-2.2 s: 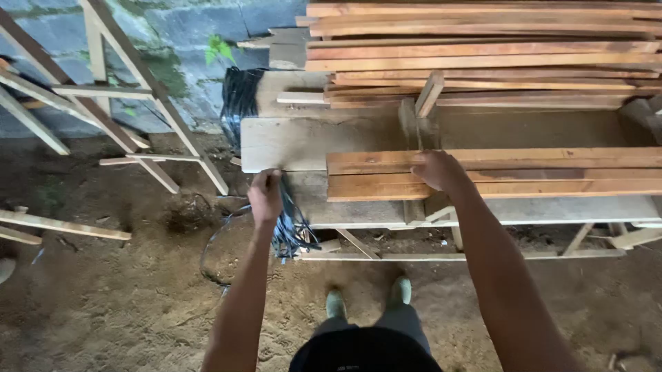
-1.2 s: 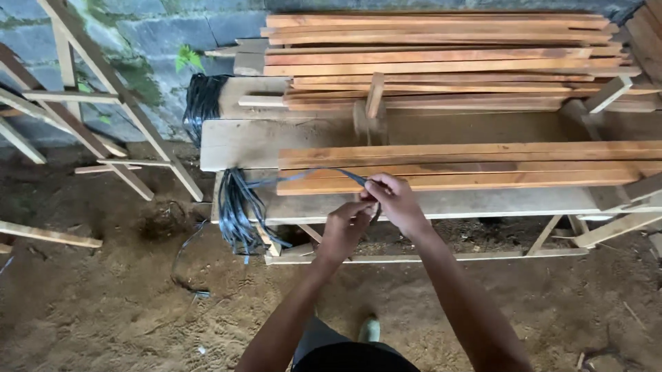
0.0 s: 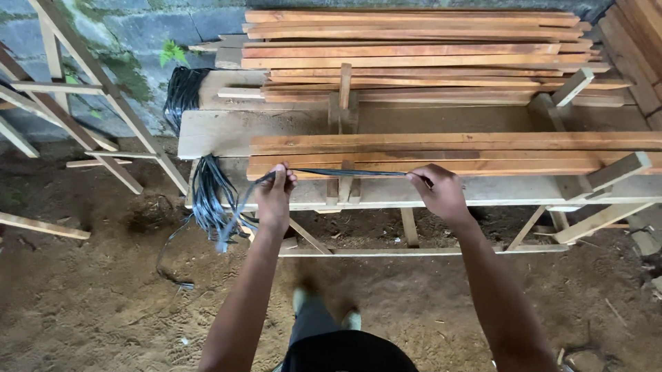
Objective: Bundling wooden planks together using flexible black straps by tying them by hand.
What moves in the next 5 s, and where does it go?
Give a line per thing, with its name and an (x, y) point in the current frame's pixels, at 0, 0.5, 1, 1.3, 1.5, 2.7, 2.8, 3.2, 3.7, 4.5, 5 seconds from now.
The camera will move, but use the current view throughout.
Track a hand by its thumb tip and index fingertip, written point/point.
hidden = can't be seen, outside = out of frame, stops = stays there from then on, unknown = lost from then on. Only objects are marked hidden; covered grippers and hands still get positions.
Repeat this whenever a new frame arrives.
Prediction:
black plastic strap: (310, 172) (332, 174) (347, 164) (359, 155) (357, 148) (368, 150) (363, 152) (376, 121) (396, 105) (405, 136) (389, 160)
left hand: (279, 166)/(289, 166) (351, 167)/(353, 171) (333, 159)/(339, 159) (319, 148)/(323, 147) (303, 139)/(309, 138) (363, 151)/(367, 157) (355, 147)/(362, 153) (341, 122)/(341, 118) (350, 114)/(348, 114) (392, 210)/(393, 213) (389, 218)/(373, 208)
right hand: (409, 176)/(408, 177) (351, 184)/(358, 150) (372, 172)/(371, 170) (397, 167)/(396, 164) (415, 159)/(412, 157) (372, 151)/(369, 144) (372, 152)/(370, 146) (384, 123)/(381, 120) (408, 110)/(406, 108) (408, 136)/(403, 138) (400, 146)/(397, 153)

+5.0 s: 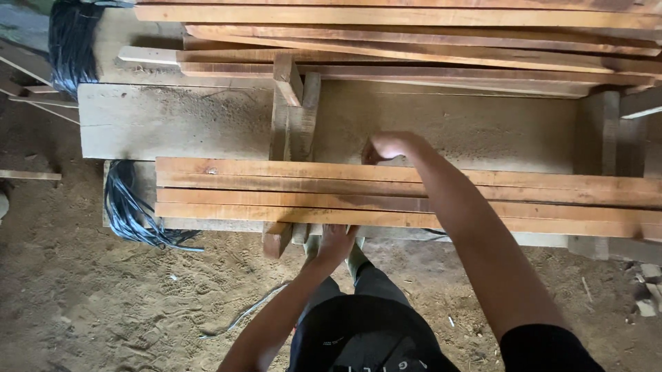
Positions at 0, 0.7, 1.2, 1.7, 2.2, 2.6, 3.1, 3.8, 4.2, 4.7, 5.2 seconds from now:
black plastic strap: (370, 158) (374, 167) (374, 188) (360, 210) (335, 252) (345, 222) (338, 218) (332, 190) (331, 177) (332, 180) (334, 167)
left hand: (360, 229)/(345, 209) (346, 230)/(353, 235) (348, 241)/(347, 237) (322, 293)/(326, 297) (312, 325)/(316, 331) (336, 267)/(344, 269) (333, 259)/(331, 264) (321, 147)/(331, 154) (329, 155)/(340, 148) (340, 156)/(337, 149) (341, 163)/(340, 157)
right hand: (384, 149)/(381, 152) (374, 165)/(383, 169) (369, 222)/(375, 197) (357, 229)/(358, 210) (342, 207)/(340, 202) (355, 248)/(354, 242) (346, 244)/(362, 250) (369, 144)/(370, 149) (377, 143)/(373, 133) (355, 149)/(364, 145) (349, 153)/(352, 151)

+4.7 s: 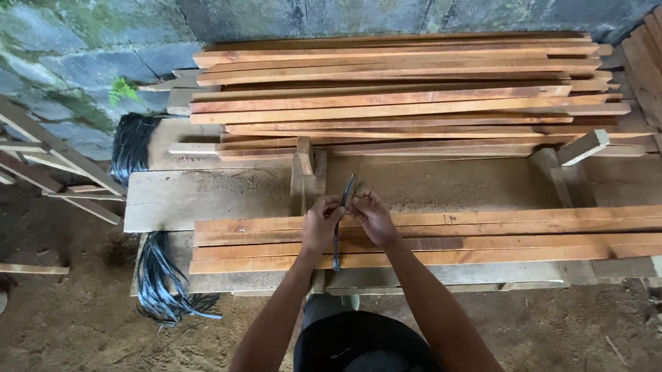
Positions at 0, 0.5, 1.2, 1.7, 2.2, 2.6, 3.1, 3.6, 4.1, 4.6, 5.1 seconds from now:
left hand: (342, 206)/(340, 202) (343, 211)/(342, 208) (343, 211)/(338, 211) (338, 211)/(344, 225) (348, 223)/(341, 224) (348, 207)/(331, 230) (331, 202)/(335, 213) (325, 201)/(329, 205) (340, 204)/(339, 203) (337, 207)/(337, 206) (331, 202)/(333, 205)
right hand: (354, 201)/(361, 197) (349, 204)/(352, 202) (345, 209)/(349, 207) (351, 203)/(360, 204) (352, 218)/(349, 212) (356, 216)/(348, 215) (357, 213)/(348, 210) (349, 189)/(348, 188) (334, 190)/(340, 193) (341, 178)/(348, 184) (341, 198)/(344, 200)

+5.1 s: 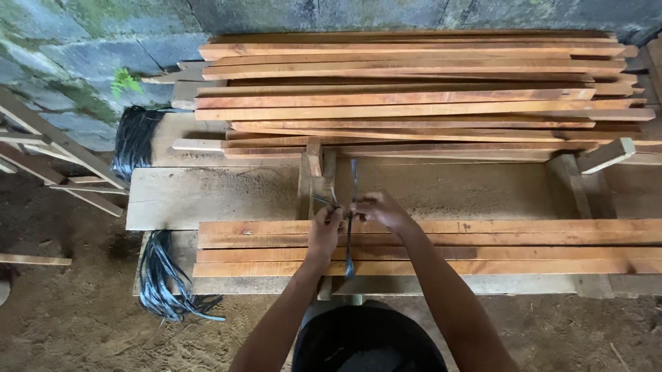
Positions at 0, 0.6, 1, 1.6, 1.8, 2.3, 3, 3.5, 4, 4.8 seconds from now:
black plastic strap: (350, 229) (349, 230) (350, 233) (344, 235) (343, 240) stops
left hand: (340, 209)/(342, 212) (339, 218)/(339, 222) (338, 214)/(337, 220) (328, 234)/(335, 233) (335, 250)/(341, 249) (325, 227)/(335, 230) (328, 231)/(332, 241) (327, 235)/(334, 237) (332, 240)/(341, 232) (327, 237)/(337, 247)
right hand: (351, 206)/(354, 208) (367, 188)/(351, 191) (354, 198)/(355, 200) (345, 201)/(352, 198) (346, 201)/(354, 200) (349, 191)/(347, 197) (345, 181)/(345, 191) (339, 181)/(337, 192) (340, 182)/(343, 193) (339, 183)/(336, 193)

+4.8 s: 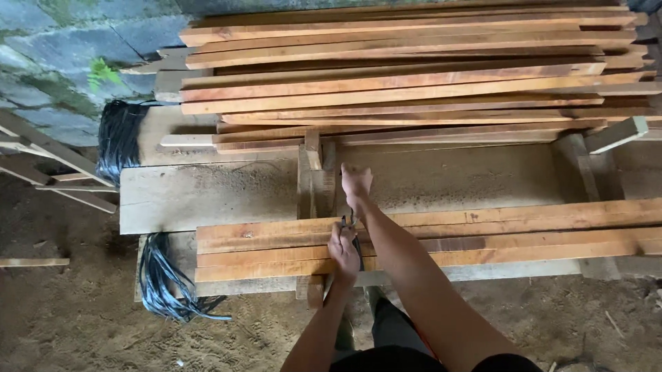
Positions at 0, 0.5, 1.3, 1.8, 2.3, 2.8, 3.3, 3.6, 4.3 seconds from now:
left hand: (340, 227)/(352, 236) (343, 225)/(355, 234) (341, 223)/(351, 227) (342, 225)/(353, 229) (338, 222)/(339, 215) (344, 224)/(353, 230) (345, 219)/(354, 228) (339, 224)/(338, 216) (342, 223)/(352, 228)

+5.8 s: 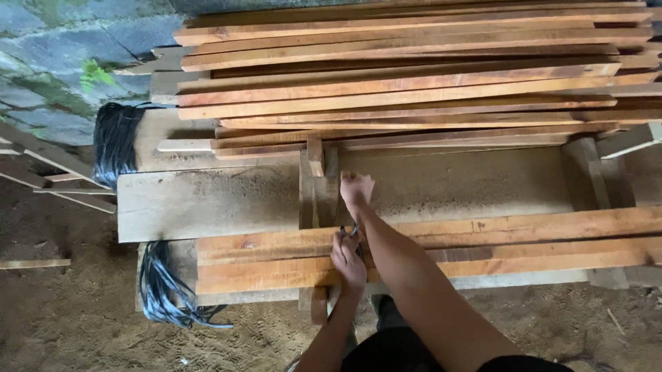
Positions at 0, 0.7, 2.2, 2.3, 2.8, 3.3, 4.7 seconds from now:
black plastic strap: (354, 236) (358, 214) (362, 251) (362, 252) (362, 247) stops
left hand: (346, 236)/(355, 239) (357, 226)/(360, 222) (352, 215)/(348, 216) (357, 211)/(350, 217) (354, 212)/(351, 222) (361, 220)/(357, 214) (357, 223)/(355, 220)
right hand: (349, 173)/(349, 188) (359, 170)/(360, 185) (362, 245)/(358, 233) (363, 245)/(356, 232) (378, 223)/(372, 229) (363, 199)/(363, 211) (360, 230)/(359, 220)

